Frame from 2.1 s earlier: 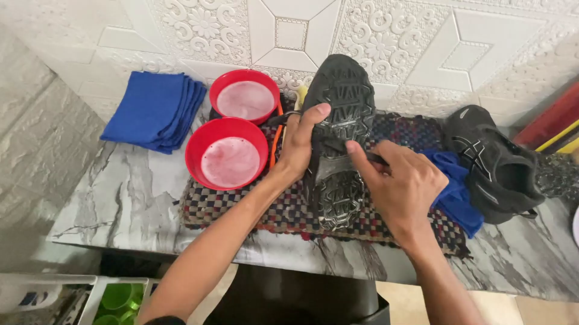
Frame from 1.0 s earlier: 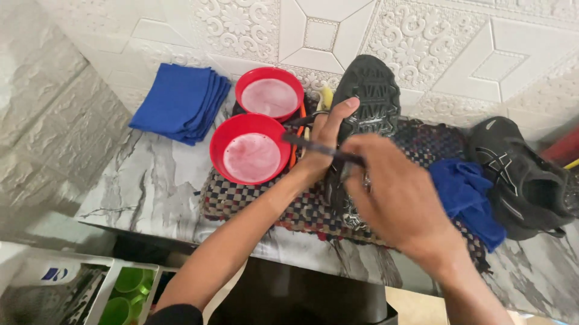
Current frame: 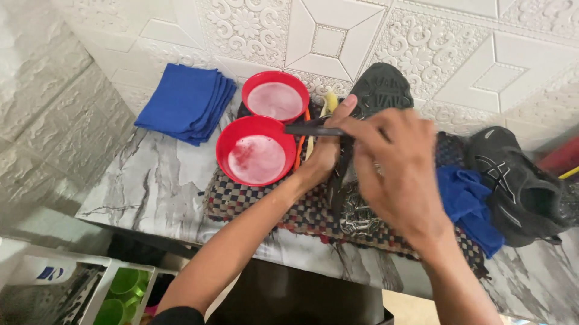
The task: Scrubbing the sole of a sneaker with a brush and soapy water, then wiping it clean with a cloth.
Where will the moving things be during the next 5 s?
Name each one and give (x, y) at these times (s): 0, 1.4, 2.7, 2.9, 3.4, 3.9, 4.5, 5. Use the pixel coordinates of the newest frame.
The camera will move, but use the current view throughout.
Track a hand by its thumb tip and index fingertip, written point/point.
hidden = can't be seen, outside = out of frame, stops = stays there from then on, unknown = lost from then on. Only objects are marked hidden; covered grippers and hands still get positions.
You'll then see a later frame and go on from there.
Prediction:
black sneaker with treaded sole: (366, 140) (379, 153) (370, 143) (372, 136) (376, 139) (382, 138) (369, 154) (368, 156)
black scrubbing brush: (333, 132) (436, 131) (424, 139) (276, 157) (263, 146) (283, 132) (408, 128) (420, 126)
left hand: (354, 100)/(362, 110) (357, 107)/(371, 99) (347, 104)/(367, 96) (335, 125)/(345, 103) (345, 117)/(354, 107) (342, 117)/(355, 122) (354, 113)/(378, 113) (349, 112)/(369, 115)
right hand: (359, 143)/(341, 125) (424, 118)/(441, 132) (400, 131)/(422, 119) (290, 150)/(298, 137) (278, 153)/(275, 151) (315, 151)/(290, 125) (399, 123)/(404, 121) (417, 119)/(416, 121)

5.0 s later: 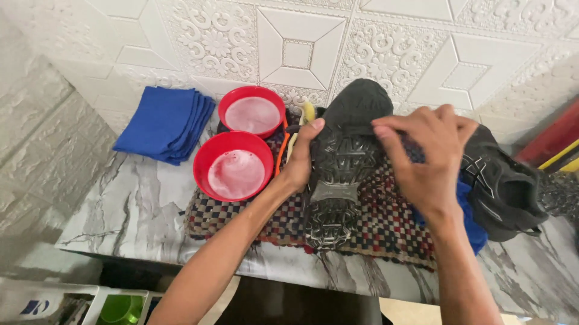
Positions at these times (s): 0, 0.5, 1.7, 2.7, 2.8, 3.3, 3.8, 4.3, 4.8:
black sneaker with treaded sole: (344, 162) (348, 166) (345, 170) (350, 147) (354, 150) (351, 139) (340, 160) (338, 160) (342, 165)
black scrubbing brush: (385, 130) (409, 118) (303, 109) (243, 153) (248, 164) (249, 156) (391, 128) (375, 131) (391, 115)
left hand: (320, 121)/(341, 122) (327, 125)/(350, 132) (326, 118)/(342, 116) (305, 123)/(282, 135) (308, 124)/(281, 138) (316, 111)/(308, 134) (316, 120)/(334, 119) (317, 120)/(337, 116) (323, 125)/(338, 135)
right hand: (381, 124)/(380, 126) (385, 110)/(386, 113) (309, 125)/(311, 108) (253, 169)/(253, 162) (259, 170)/(257, 162) (276, 162)/(264, 147) (376, 125)/(396, 127) (360, 123)/(383, 128) (372, 106)/(400, 107)

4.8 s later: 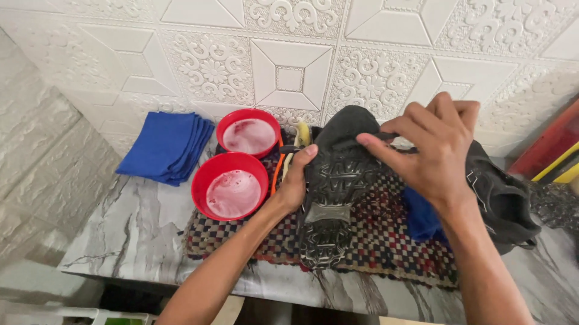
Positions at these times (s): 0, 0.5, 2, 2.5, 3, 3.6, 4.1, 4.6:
black sneaker with treaded sole: (337, 185) (333, 184) (336, 179) (335, 177) (331, 173) (327, 171) stops
black scrubbing brush: (378, 138) (356, 146) (370, 143) (381, 170) (347, 211) (387, 137) (379, 142) (372, 147)
left hand: (316, 147)/(332, 156) (313, 146)/(334, 150) (313, 143)/(330, 143) (307, 141)/(321, 146) (306, 129)/(323, 138) (297, 125)/(316, 134) (292, 126)/(313, 132) (291, 125)/(311, 133)
right hand: (360, 130)/(386, 130) (337, 141)/(365, 140) (345, 151)/(371, 141) (363, 155)/(384, 171) (335, 199)/(361, 200) (389, 146)/(390, 140) (345, 155)/(349, 160) (363, 159)/(373, 165)

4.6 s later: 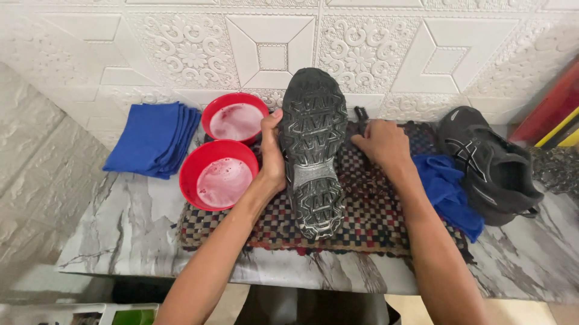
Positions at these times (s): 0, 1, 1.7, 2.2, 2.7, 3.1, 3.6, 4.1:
black sneaker with treaded sole: (313, 151) (313, 151) (316, 155) (327, 147) (321, 151) stops
black scrubbing brush: (365, 125) hidden (271, 139) (241, 164) (328, 151) (343, 187) (335, 201) (333, 194)
left hand: (275, 107)/(298, 115) (275, 107)/(299, 110) (305, 130)/(316, 119) (292, 157)/(277, 167) (303, 136)/(312, 129) (298, 127)/(301, 139) stops
right hand: (356, 138)/(367, 144) (343, 155)/(346, 159) (293, 165)/(279, 127) (294, 152)/(299, 153) (322, 159)/(327, 149) (329, 183)/(353, 170) (318, 207)/(342, 184) (313, 206)/(341, 182)

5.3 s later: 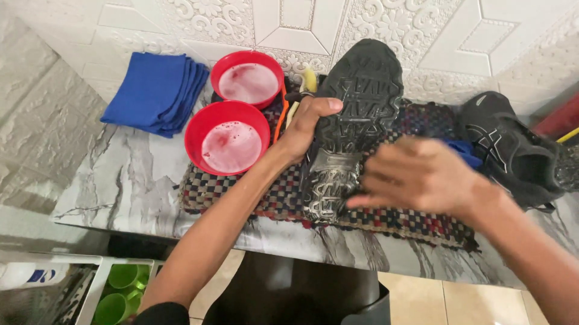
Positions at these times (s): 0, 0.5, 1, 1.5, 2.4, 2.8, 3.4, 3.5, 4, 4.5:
black scrubbing brush: (364, 188) (372, 197) (348, 193) (359, 150) (359, 204) (364, 214) (367, 175) (428, 110) (413, 110) (409, 117)
left hand: (335, 100)/(327, 116) (330, 90)/(335, 107) (331, 93)/(329, 111) (333, 91)/(343, 105) (327, 84)/(334, 99) (330, 81)/(338, 97) (334, 94)/(347, 109) (337, 95)/(348, 114) (320, 73)/(345, 72) (339, 75)/(357, 78)
right hand: (348, 195)/(382, 182) (358, 199)/(398, 185) (326, 194)/(371, 173) (330, 166)/(371, 149) (339, 217)/(371, 204) (354, 214)/(385, 202) (351, 178)/(388, 163) (380, 131)/(416, 119) (366, 122)/(401, 112) (370, 124)/(399, 122)

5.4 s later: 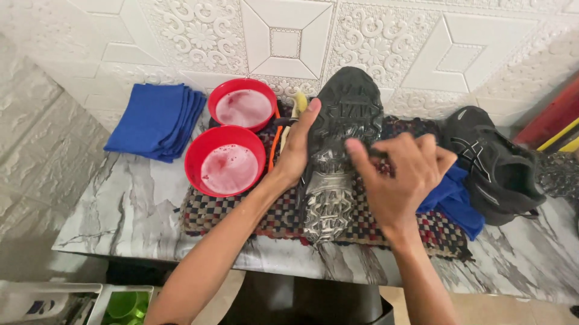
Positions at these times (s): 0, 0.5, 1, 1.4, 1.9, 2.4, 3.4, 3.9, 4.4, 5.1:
black sneaker with treaded sole: (337, 153) (337, 158) (338, 157) (341, 156) (339, 155) (334, 157) (334, 163) (330, 161) (334, 161) (327, 159)
black scrubbing brush: (373, 151) (370, 146) (383, 137) (409, 106) (398, 113) (375, 130) (374, 83) (406, 119) (384, 115) (396, 148)
left hand: (318, 105)/(341, 108) (322, 108)/(348, 114) (322, 110)/(349, 108) (319, 115)/(326, 106) (321, 112)/(341, 103) (316, 110)/(345, 110) (312, 135)/(309, 144) (311, 136)/(321, 133) (318, 143)/(324, 137) (301, 129)/(313, 134)
right hand: (354, 137)/(377, 152) (344, 132)/(377, 136) (355, 117)/(386, 126) (376, 98)/(405, 109) (369, 103)/(400, 121) (351, 112)/(386, 110) (349, 87)/(378, 76) (381, 109)/(418, 117) (370, 102)/(393, 115) (372, 139)/(399, 150)

